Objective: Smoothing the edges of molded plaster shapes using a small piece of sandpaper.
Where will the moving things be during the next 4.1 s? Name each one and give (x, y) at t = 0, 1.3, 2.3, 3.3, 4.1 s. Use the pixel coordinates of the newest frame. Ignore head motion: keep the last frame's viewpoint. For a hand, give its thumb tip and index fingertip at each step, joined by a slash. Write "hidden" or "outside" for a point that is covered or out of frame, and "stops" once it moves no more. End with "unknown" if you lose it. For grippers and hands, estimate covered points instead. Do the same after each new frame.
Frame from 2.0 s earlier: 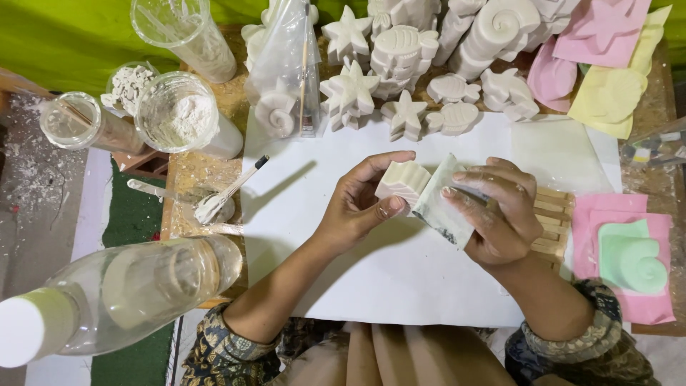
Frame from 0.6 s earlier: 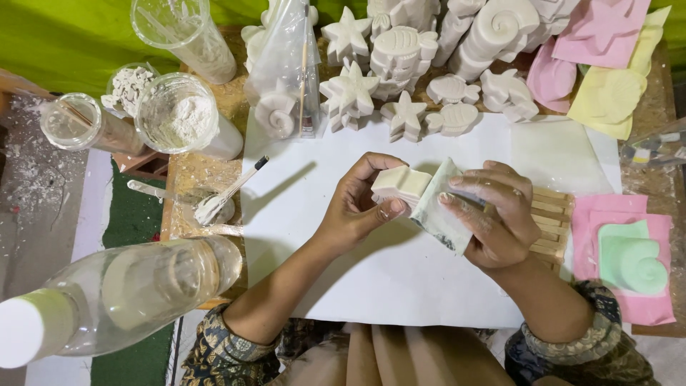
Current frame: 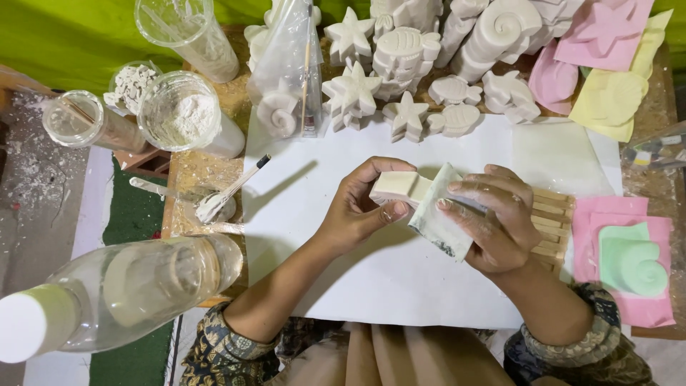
white plaster scallop shell: (399, 189) (394, 188) (392, 189) (399, 198) (395, 174)
small dusty piece of sandpaper: (442, 213) (439, 206) (433, 201) (435, 185) (471, 137)
left hand: (405, 207)/(406, 171) (403, 207)/(399, 173) (407, 212)/(403, 171) (412, 213)/(406, 177) (397, 179)/(396, 151)
right hand: (433, 222)/(439, 204) (427, 225)/(435, 199) (432, 212)/(427, 193) (453, 183)/(433, 170) (473, 145)/(470, 137)

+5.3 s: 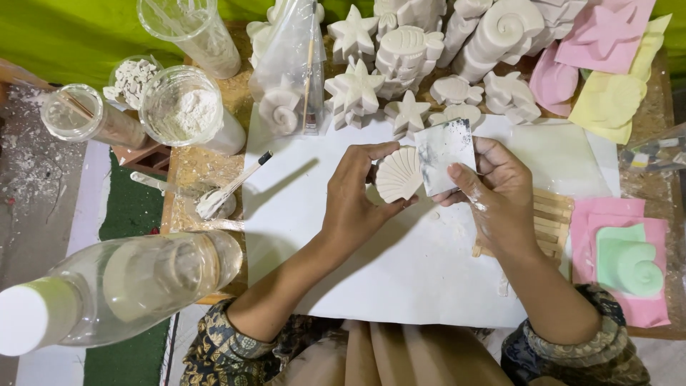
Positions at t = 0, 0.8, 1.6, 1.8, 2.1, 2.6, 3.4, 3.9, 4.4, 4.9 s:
small dusty piece of sandpaper: (445, 157) (442, 157) (437, 159) (433, 164) (434, 160) (434, 159) (422, 171) (418, 174) (416, 177) (479, 143)
left hand: (413, 195)/(392, 146) (414, 192)/(390, 148) (412, 193)/(396, 148) (411, 193)/(396, 146) (411, 192)/(392, 148) (410, 188)/(399, 146) (406, 187)/(399, 152) (405, 186)/(398, 153) (401, 185)/(398, 151) (411, 192)/(389, 140)
right hand: (452, 164)/(455, 145) (452, 164)/(462, 139) (449, 166)/(459, 138) (445, 169)/(456, 141) (444, 169)/(454, 140) (445, 168)/(455, 141) (439, 176)/(448, 150) (434, 180)/(441, 154) (427, 185)/(435, 159) (482, 152)/(468, 153)

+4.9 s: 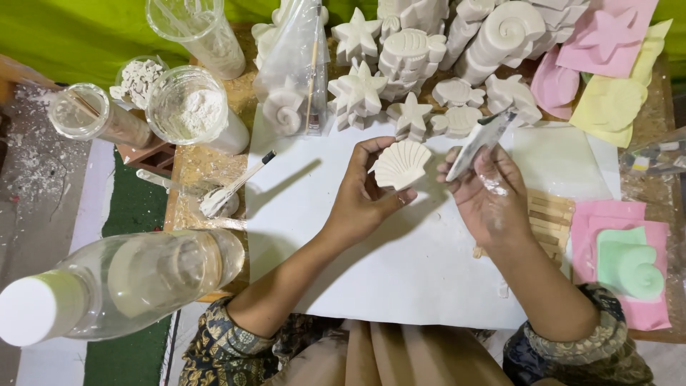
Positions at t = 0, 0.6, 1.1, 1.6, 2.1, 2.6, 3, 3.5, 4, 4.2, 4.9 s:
small dusty piece of sandpaper: (480, 144) (481, 153) (469, 148) (451, 157) (448, 160) (444, 164) (450, 157) (442, 163) (437, 167) (440, 164) (442, 164)
left hand: (413, 191)/(391, 140) (423, 195)/(404, 138) (414, 196)/(392, 138) (410, 192)/(380, 139) (412, 194)/(381, 141) (414, 194)/(382, 144) (415, 195)/(383, 147) (418, 199)/(392, 141) (421, 202)/(400, 139) (420, 201)/(403, 136) (421, 201)/(403, 129)
right hand: (484, 153)/(469, 153) (489, 164)/(474, 152) (480, 159)/(473, 155) (460, 168)/(456, 162) (458, 169)/(455, 161) (454, 174)/(454, 156) (454, 174)/(458, 147) stops

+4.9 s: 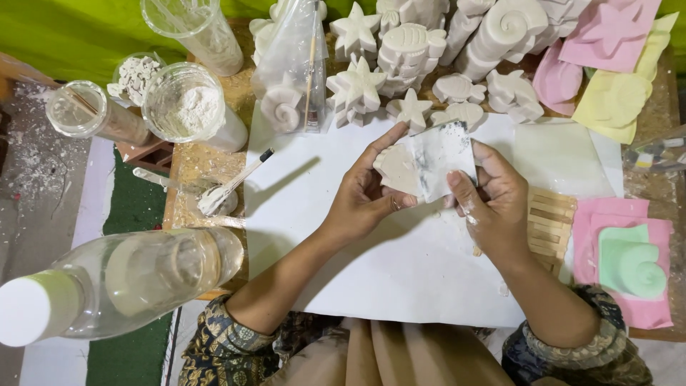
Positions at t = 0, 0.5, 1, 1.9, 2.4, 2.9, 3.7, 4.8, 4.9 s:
small dusty piece of sandpaper: (443, 162) (439, 166) (436, 172) (436, 171) (434, 170) (434, 172) (437, 170) (430, 176) (428, 180)
left hand: (421, 199)/(403, 126) (419, 198)/(399, 128) (418, 206)/(401, 147) (419, 202)/(410, 137) (415, 198)/(412, 132) (411, 194)/(409, 132) (400, 186)/(410, 134) (388, 177)/(404, 132) (385, 177)/(400, 133)
right hand: (451, 175)/(455, 144) (449, 177)/(454, 145) (448, 181)/(456, 145) (449, 179)/(457, 146) (446, 181)/(455, 149) (445, 183)/(453, 151) (447, 183)/(453, 151) (441, 188)/(447, 156) (442, 188)/(446, 155)

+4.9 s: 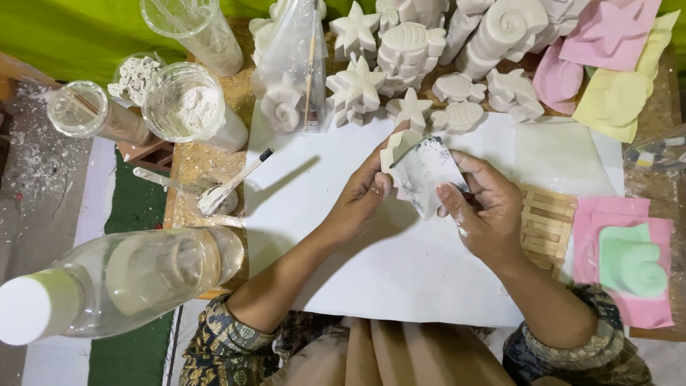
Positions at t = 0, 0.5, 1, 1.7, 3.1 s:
white plaster scallop shell: (394, 154) (396, 150) (390, 150) (402, 161) (422, 177)
small dusty piece of sandpaper: (428, 177) (424, 185) (486, 167) (427, 209) (435, 217)
left hand: (385, 175)/(399, 130) (379, 172)/(396, 127) (376, 164)/(375, 106) (410, 188)/(376, 135) (417, 195)/(384, 139)
right hand: (441, 185)/(446, 152) (439, 190)/(440, 157) (499, 167)/(481, 168) (441, 192)/(432, 184) (430, 205)/(437, 139)

